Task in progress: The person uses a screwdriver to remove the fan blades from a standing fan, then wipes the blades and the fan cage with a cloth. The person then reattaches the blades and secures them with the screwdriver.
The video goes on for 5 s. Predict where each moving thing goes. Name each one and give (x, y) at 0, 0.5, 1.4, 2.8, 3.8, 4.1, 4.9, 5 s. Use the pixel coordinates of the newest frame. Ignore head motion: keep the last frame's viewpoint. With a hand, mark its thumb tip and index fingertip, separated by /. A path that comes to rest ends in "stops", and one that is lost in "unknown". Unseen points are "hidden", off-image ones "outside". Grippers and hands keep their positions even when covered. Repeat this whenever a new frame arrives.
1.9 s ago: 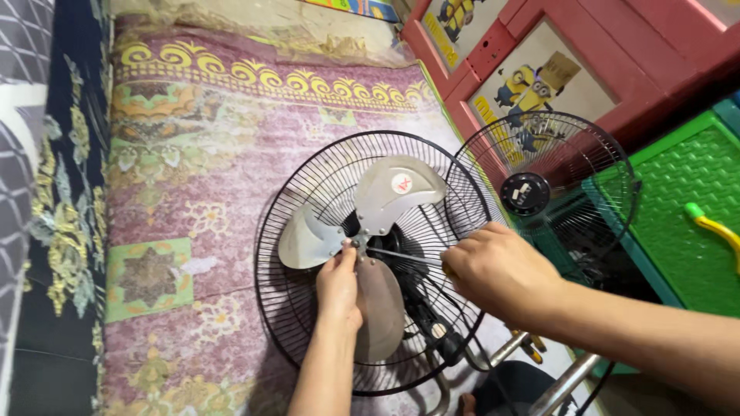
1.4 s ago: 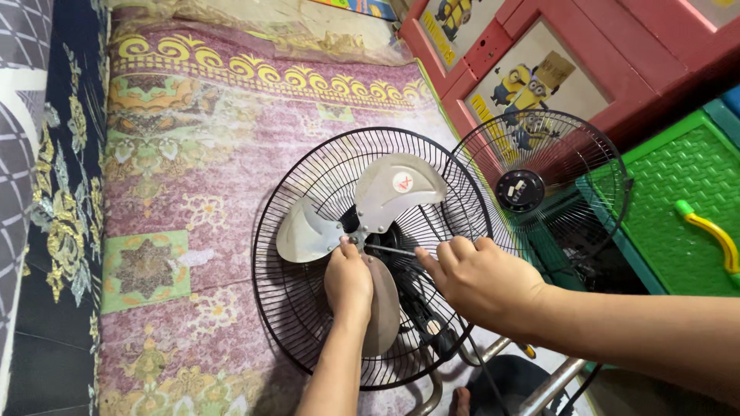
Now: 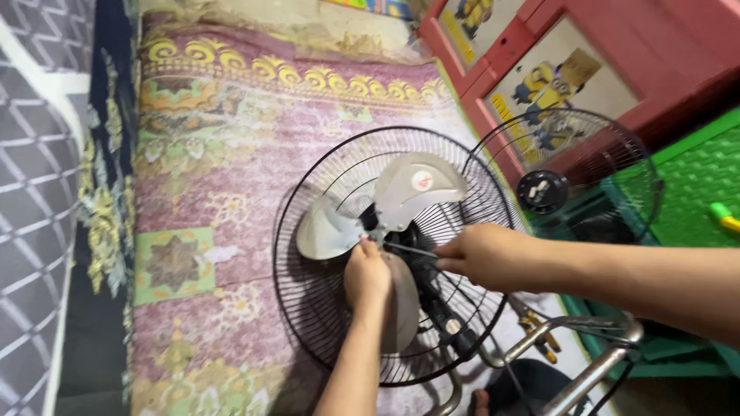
long screwdriver: (437, 255) (450, 258) (454, 266) (452, 261) (463, 274) (460, 265) (458, 270) (458, 272)
left hand: (365, 235)/(373, 247) (367, 238)/(381, 251) (366, 239)/(380, 251) (367, 237)/(381, 251) (366, 233)/(383, 258) stops
right hand: (440, 269)/(443, 263) (488, 284)/(460, 257) (477, 290)/(469, 274) (460, 258)/(467, 281) (469, 294)/(483, 281) (493, 288)/(478, 266) (466, 287)/(480, 276) (482, 298)/(478, 266)

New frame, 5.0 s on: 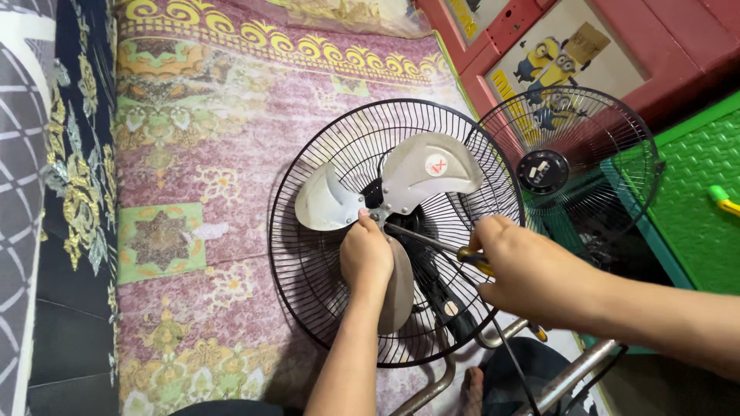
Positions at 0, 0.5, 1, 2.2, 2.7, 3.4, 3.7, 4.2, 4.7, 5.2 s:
black standing fan with metal blades: (387, 223) (382, 225) (381, 223) (369, 240) (366, 235) (382, 246) (397, 226) (393, 244) (390, 236) (388, 213)
long screwdriver: (456, 251) (450, 255) (450, 252) (472, 313) stops
left hand: (363, 209)/(379, 237) (358, 213)/(376, 237) (357, 213)/(371, 235) (347, 214)/(345, 218) (347, 211)/(343, 212) (260, 277)/(250, 291) (271, 260)/(274, 269) (286, 241)/(261, 232) (326, 232)/(317, 215) (285, 203)/(286, 200)
right hand: (478, 277)/(476, 245) (487, 282)/(480, 270) (455, 262)/(461, 250) (503, 349)/(508, 340) (509, 349)/(505, 332) (583, 300)/(562, 325) (577, 307)/(573, 333) (548, 293)/(546, 323) (511, 295)/(519, 316) (492, 314)/(500, 332)

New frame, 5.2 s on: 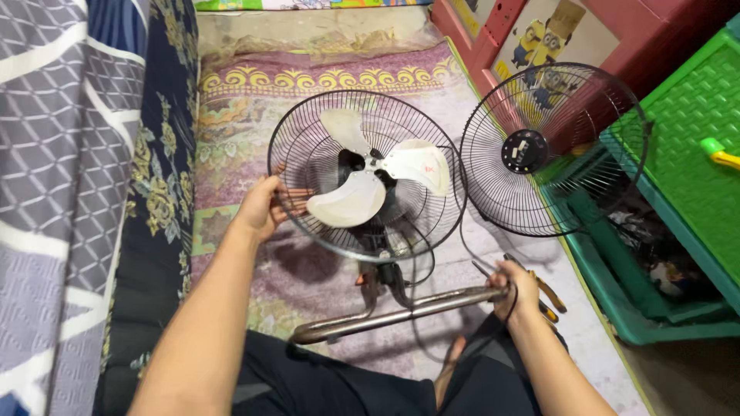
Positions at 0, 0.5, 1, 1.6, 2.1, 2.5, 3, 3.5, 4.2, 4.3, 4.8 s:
black standing fan with metal blades: (371, 181) (367, 175) (366, 175) (356, 174) (354, 173) (356, 173) (355, 172) (355, 174) (357, 171) (358, 171) (349, 170)
paintbrush with orange handle: hidden hidden hidden (588, 122) (385, 119) (405, 131) (413, 136) (448, 160) (397, 146) (383, 106) (297, 111)
left hand: (284, 183)/(287, 182) (274, 185)/(262, 179) (272, 183)/(236, 164) (301, 199)/(280, 180) (300, 201)/(279, 181) (303, 200)/(281, 181) (301, 200)/(281, 181) (298, 198)/(276, 179) (298, 192)/(278, 175) (299, 190)/(273, 173) (276, 173)/(264, 159)
right hand: (502, 264)/(508, 279) (423, 272)/(400, 247) (443, 250)/(442, 235) (579, 108)/(584, 110) (400, 89)/(392, 110) (411, 103)/(413, 117) (429, 106)/(423, 122) (447, 161)/(448, 156) (407, 119)/(404, 124) (389, 96)/(386, 100) (312, 94)/(305, 103)

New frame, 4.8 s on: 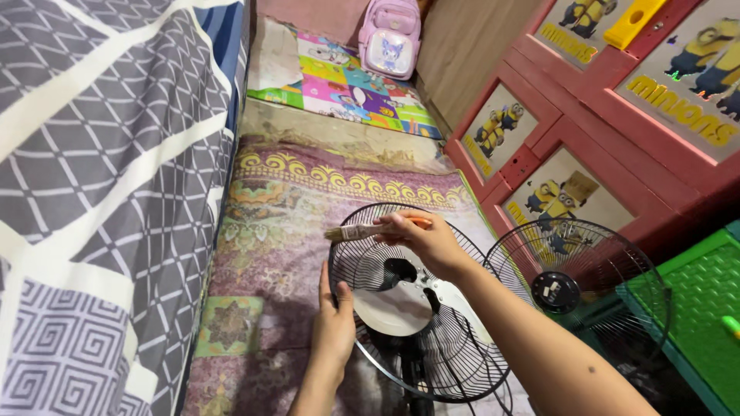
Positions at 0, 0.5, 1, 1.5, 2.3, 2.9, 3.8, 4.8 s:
paintbrush with orange handle: (377, 229) (378, 215) (390, 229) (375, 236) (387, 231) (384, 230) (387, 206) (407, 199)
left hand: (346, 283)/(325, 264) (341, 281)/(325, 265) (333, 282)/(323, 264) stops
right hand: (399, 219)/(384, 223) (401, 201)/(385, 207) (394, 228)/(388, 224) (395, 225)/(383, 226) (394, 225)/(387, 223) (391, 215)/(385, 218) (394, 199)/(390, 200) (415, 185)/(410, 190)

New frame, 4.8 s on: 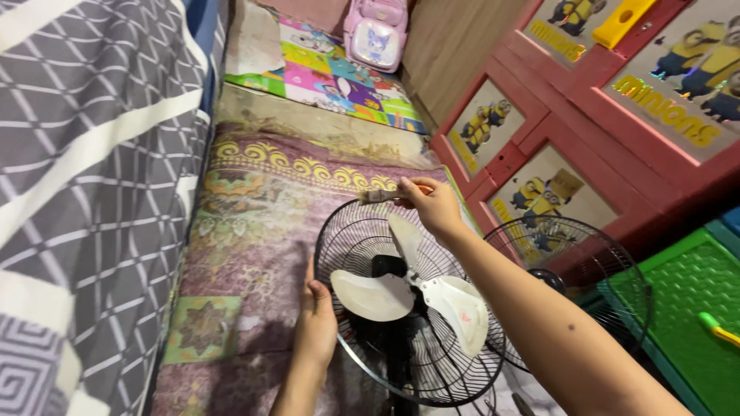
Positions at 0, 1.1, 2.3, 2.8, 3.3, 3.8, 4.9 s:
paintbrush with orange handle: (394, 194) (501, 251) (546, 351) (537, 376) (526, 389) (424, 356) (441, 321)
left hand: (313, 277)/(312, 255) (313, 272)/(305, 254) (347, 318)/(313, 291) (347, 318)/(316, 290) (346, 314)/(318, 287) stops
right hand: (404, 180)/(398, 185) (513, 235)/(507, 244) (552, 353)/(546, 345) (544, 377)/(538, 373) (542, 376)/(530, 374) (449, 332)/(432, 342) (447, 287)/(440, 297)

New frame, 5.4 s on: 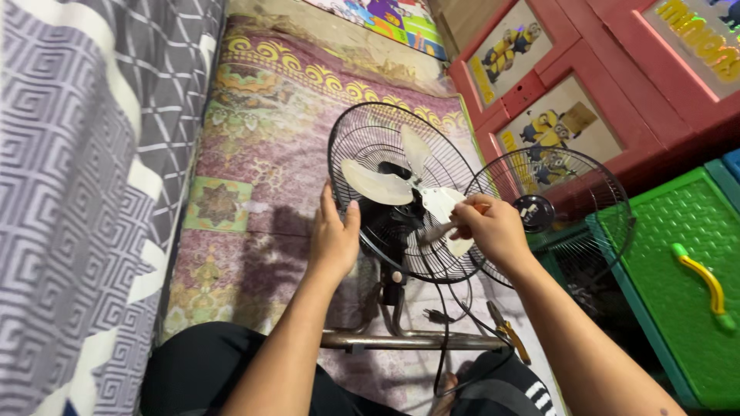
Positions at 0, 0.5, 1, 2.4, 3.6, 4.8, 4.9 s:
paintbrush with orange handle: (449, 228) (464, 234) (469, 233) (463, 243) (379, 140) (386, 170) (383, 155)
left hand: (354, 203)/(327, 180) (353, 203)/(326, 179) (352, 203)/(325, 179) (352, 204)/(325, 178) (337, 188)/(334, 172) stops
right hand: (459, 206)/(454, 213) (465, 217)/(465, 223) (469, 218)/(469, 221) (472, 224)/(465, 231) (388, 138)/(384, 133) (396, 143)/(394, 163) (385, 147)/(387, 156)

